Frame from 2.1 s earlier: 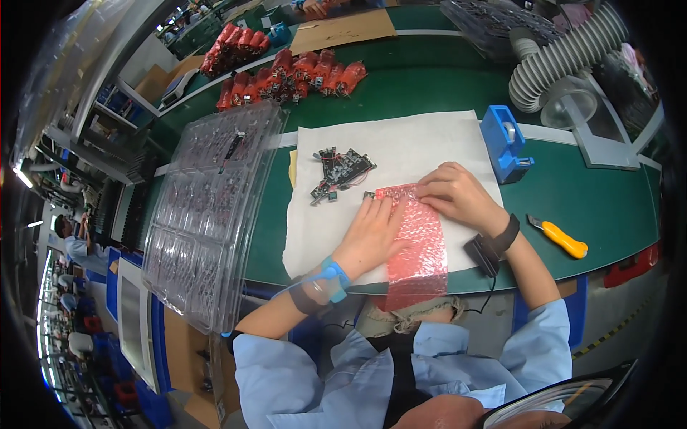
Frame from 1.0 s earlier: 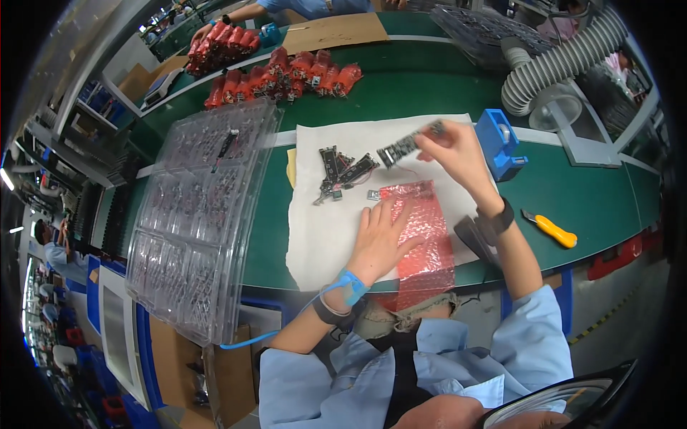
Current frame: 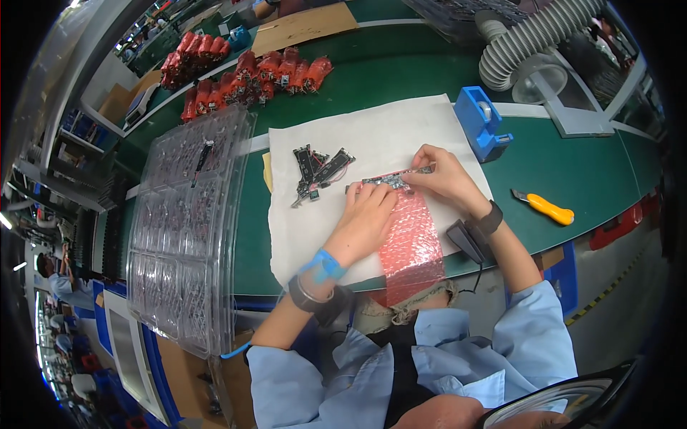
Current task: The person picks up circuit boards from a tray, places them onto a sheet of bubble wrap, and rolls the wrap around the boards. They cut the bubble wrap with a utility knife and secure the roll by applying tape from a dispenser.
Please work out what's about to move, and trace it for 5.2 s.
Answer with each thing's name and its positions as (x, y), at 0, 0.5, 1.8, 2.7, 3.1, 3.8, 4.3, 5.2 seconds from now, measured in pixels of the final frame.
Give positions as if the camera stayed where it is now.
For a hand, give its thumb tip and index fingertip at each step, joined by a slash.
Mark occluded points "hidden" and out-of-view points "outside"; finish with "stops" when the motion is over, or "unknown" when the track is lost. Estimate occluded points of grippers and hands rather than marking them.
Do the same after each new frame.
pink bubble wrap sheet: (410, 238) (401, 237) (402, 233) (397, 235) (394, 234) (394, 235) (392, 239) (388, 239)
black circuit board with wires: (333, 167) (333, 167) (333, 167) (332, 165) (331, 165) (297, 130) (377, 189) (377, 189)
left hand: (395, 217)/(392, 199) (391, 193)/(388, 183) (380, 191)/(379, 174) (370, 189)/(356, 176) (334, 178)/(321, 164) (309, 149)/(298, 140) (381, 191)/(377, 193) (369, 187)/(374, 221)
right hand: (407, 178)/(419, 170) (406, 182)/(404, 176) (406, 191)/(399, 173) (407, 198)/(399, 181) (404, 200)/(396, 182) stops

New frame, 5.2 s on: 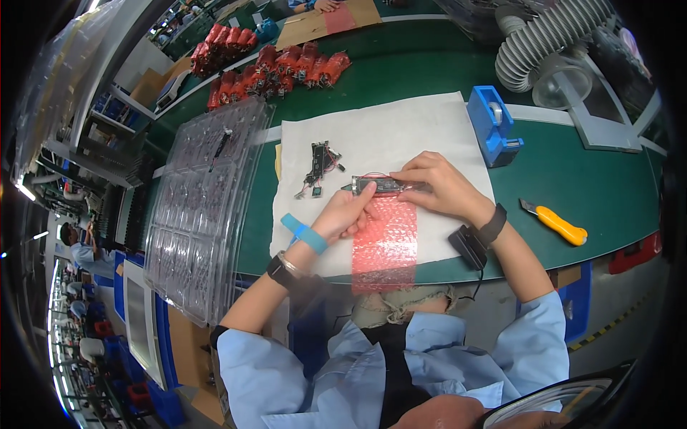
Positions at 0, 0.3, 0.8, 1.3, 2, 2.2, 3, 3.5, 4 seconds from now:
pink bubble wrap sheet: (385, 236) (386, 233) (386, 232) (386, 232) (387, 233) (385, 232) (376, 234) (376, 228) (382, 219)
left hand: (372, 183)/(376, 217) (368, 191)/(350, 205) (379, 193)/(378, 177) (369, 191)/(377, 174) (370, 190)/(379, 174) (372, 199)/(375, 181) (370, 212)/(373, 192) (366, 231)/(357, 197) (388, 260)/(383, 230)
right hand: (406, 197)/(396, 177) (408, 197)/(398, 177) (406, 197)/(399, 175) (408, 197)/(400, 178) (402, 186)/(398, 170) (402, 197)/(399, 180) (403, 215)/(403, 193) (399, 204)/(402, 186) (397, 195)/(399, 178)

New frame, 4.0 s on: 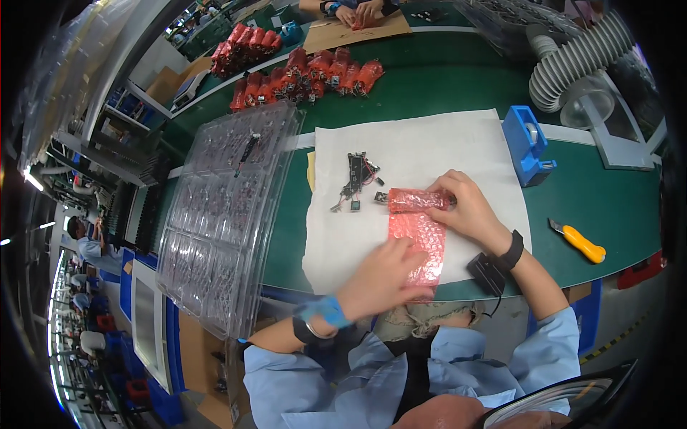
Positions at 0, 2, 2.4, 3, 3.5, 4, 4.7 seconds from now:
pink bubble wrap sheet: (418, 236) (408, 245) stops
black circuit board with wires: (355, 171) (367, 165) (380, 176) (414, 200) (420, 202) (423, 199) (412, 201)
black circuit board with wires: (359, 179) (359, 179) hidden hidden hidden hidden (357, 208)
left hand: (423, 277)/(419, 246) (371, 174)/(364, 156) (384, 180)/(377, 164) (419, 195)/(419, 189) (418, 197)/(421, 188) (414, 202)/(423, 189) (364, 212)/(371, 190)

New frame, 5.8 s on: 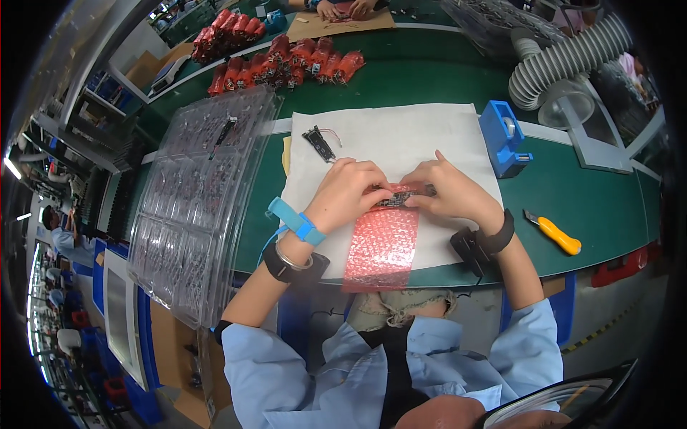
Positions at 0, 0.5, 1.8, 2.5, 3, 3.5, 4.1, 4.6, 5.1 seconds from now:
black circuit board with wires: (397, 198) (396, 204) (390, 181) (393, 172) (391, 176) (394, 180) (394, 186) stops
left hand: (387, 199)/(382, 189) (385, 213)/(380, 195) (388, 256)/(390, 205) (391, 254)/(382, 184) (392, 255)/(384, 181) (390, 256)/(382, 180) (388, 216)/(385, 180) (386, 171)/(385, 172) (375, 178)/(373, 176)
right hand: (412, 204)/(406, 188) (416, 210)/(406, 193) (409, 188)/(409, 176) (412, 186)/(408, 172) (412, 189)/(411, 174) (411, 186)/(412, 175) (409, 193)/(412, 186) stops

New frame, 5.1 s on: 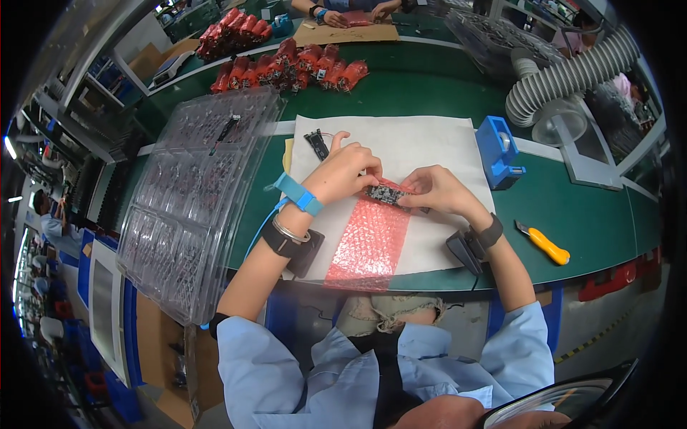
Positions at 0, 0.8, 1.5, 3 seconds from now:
pink bubble wrap sheet: (371, 234) (363, 238) (356, 242) (408, 216)
left hand: (372, 184)/(371, 182) (365, 207)/(378, 191) (369, 217)/(368, 202) (416, 180)/(409, 173)
right hand: (404, 205)/(404, 192) (396, 223)/(399, 204) (386, 229)/(391, 209) (374, 287)/(366, 254)

